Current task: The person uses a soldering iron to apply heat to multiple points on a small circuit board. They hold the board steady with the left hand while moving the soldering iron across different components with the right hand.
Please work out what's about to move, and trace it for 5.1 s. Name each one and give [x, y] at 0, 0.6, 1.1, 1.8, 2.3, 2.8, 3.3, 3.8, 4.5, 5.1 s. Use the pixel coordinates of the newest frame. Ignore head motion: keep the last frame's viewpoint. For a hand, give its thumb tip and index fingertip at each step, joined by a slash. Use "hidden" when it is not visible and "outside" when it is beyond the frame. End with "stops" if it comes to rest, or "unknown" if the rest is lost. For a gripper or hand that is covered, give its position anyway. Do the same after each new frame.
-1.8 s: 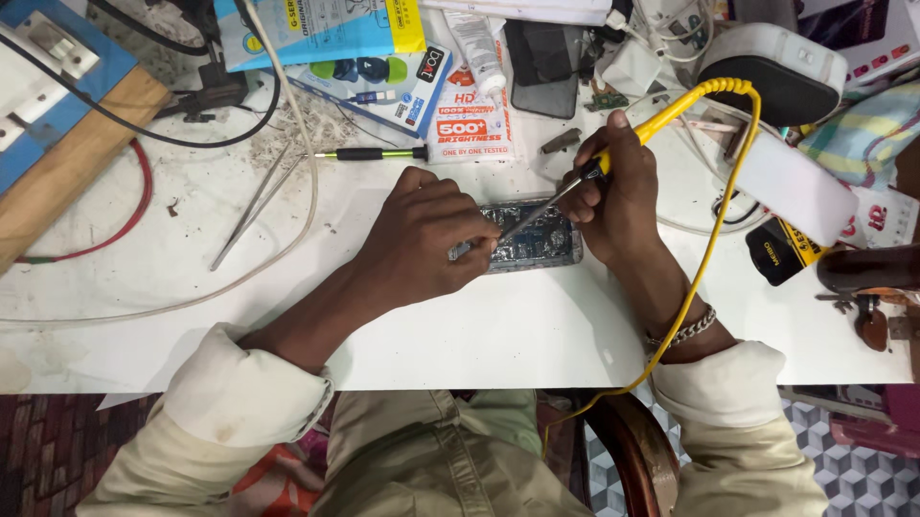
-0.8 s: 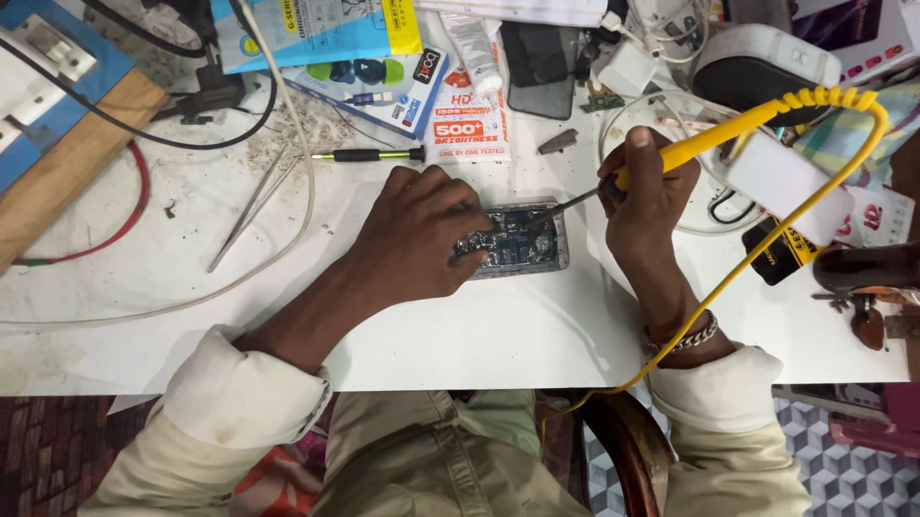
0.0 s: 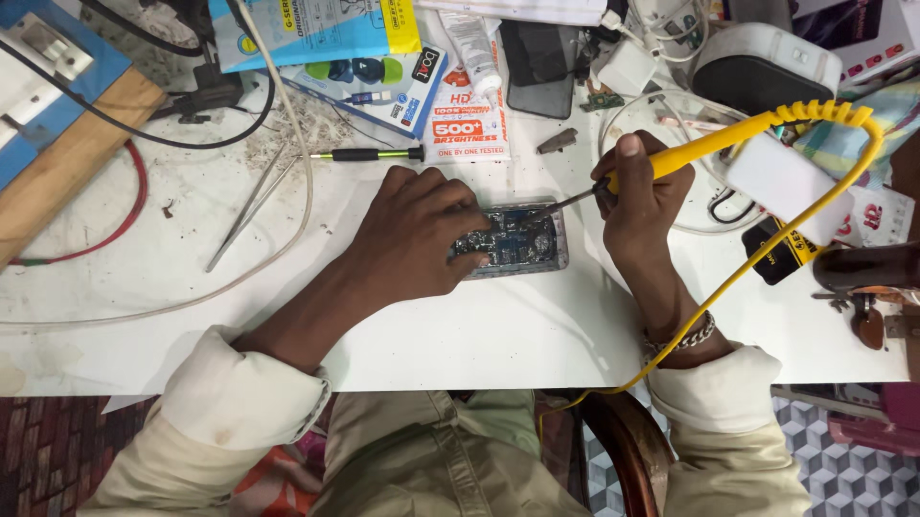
left hand: [481, 268]/[480, 232] [481, 271]/[482, 225] [483, 290]/[487, 219] [478, 278]/[491, 219] [478, 281]/[492, 221] [477, 278]/[496, 212] [479, 277]/[490, 199] [480, 277]/[483, 194] [478, 269]/[480, 191] [475, 269]/[476, 193]

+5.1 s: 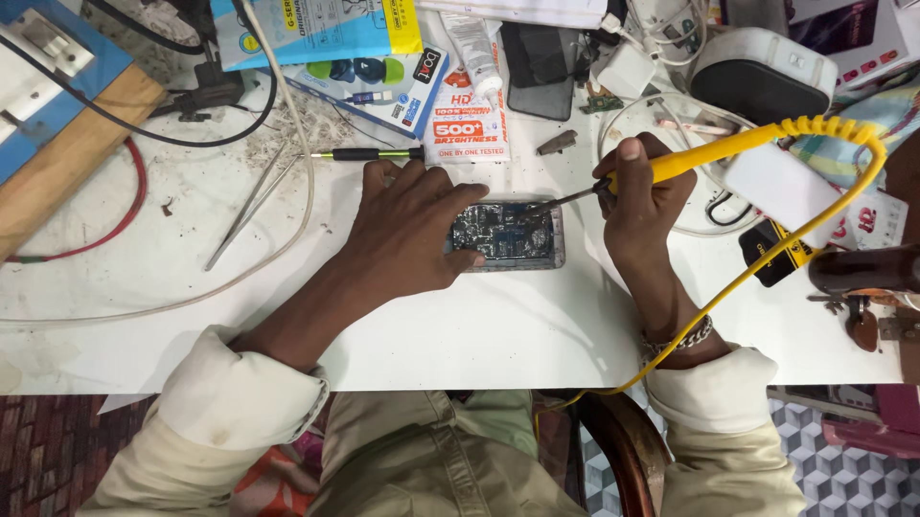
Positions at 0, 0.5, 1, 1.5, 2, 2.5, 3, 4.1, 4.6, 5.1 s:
yellow soldering iron: [663, 168] [662, 168] [663, 167] [663, 167] [660, 169] [659, 170] [657, 169] [663, 170] [682, 179] [677, 181]
left hand: [476, 268]/[478, 192] [476, 265]/[478, 198] [477, 263]/[472, 207] [476, 259]/[467, 206] [475, 257]/[465, 204] [466, 253]/[463, 206] [458, 248]/[468, 200] [451, 246]/[471, 202] [452, 246]/[470, 203] [465, 223]/[468, 191]
right hand: [634, 137]/[604, 177] [632, 138]/[604, 179] [633, 139]/[604, 177] [631, 139]/[603, 178] [630, 141]/[603, 177] [629, 141]/[602, 177] [625, 142]/[600, 177] [628, 155]/[610, 178] [647, 163]/[636, 189] [637, 170]/[627, 190]

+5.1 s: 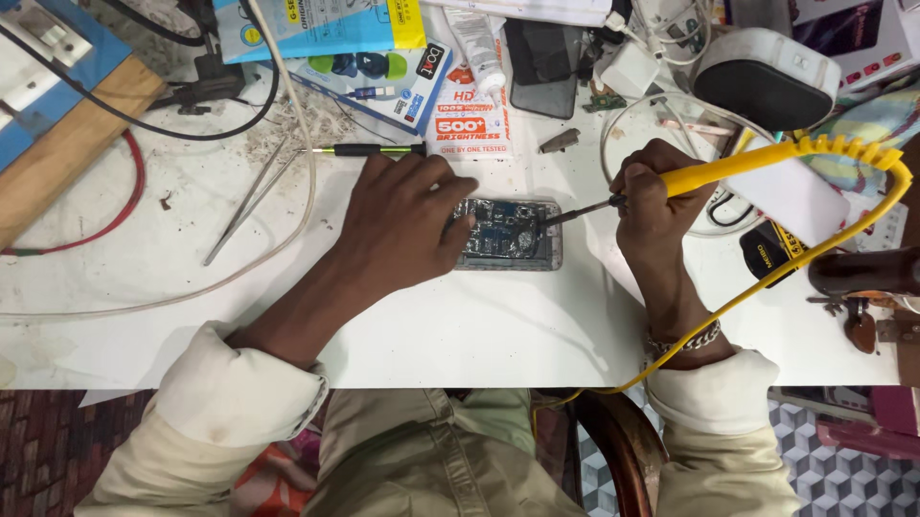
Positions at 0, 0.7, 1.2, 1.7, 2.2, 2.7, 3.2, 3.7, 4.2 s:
yellow soldering iron: [680, 181] [678, 180] [678, 181] [674, 181] [665, 191] [664, 196] [671, 183] [769, 187] [631, 217]
opened phone with exposed circuit board: [500, 234] [500, 234] [499, 235] [498, 235] [499, 245] [506, 249] [512, 244] [508, 250] [513, 265]
left hand: [466, 221]/[470, 189] [466, 211]/[463, 193] [463, 210]/[459, 193] [481, 248]/[470, 203] [470, 283]/[478, 223] [472, 288]/[483, 230] [484, 286]/[485, 222] [484, 279]/[480, 234] [497, 272]/[494, 230]
right hand: [640, 170]/[630, 190] [639, 169]/[628, 192] [636, 172]/[627, 191] [634, 170]/[631, 195] [626, 182]/[614, 204] [627, 188]/[613, 206] [630, 175]/[617, 195] [704, 162]/[699, 189] [592, 207]/[601, 221]

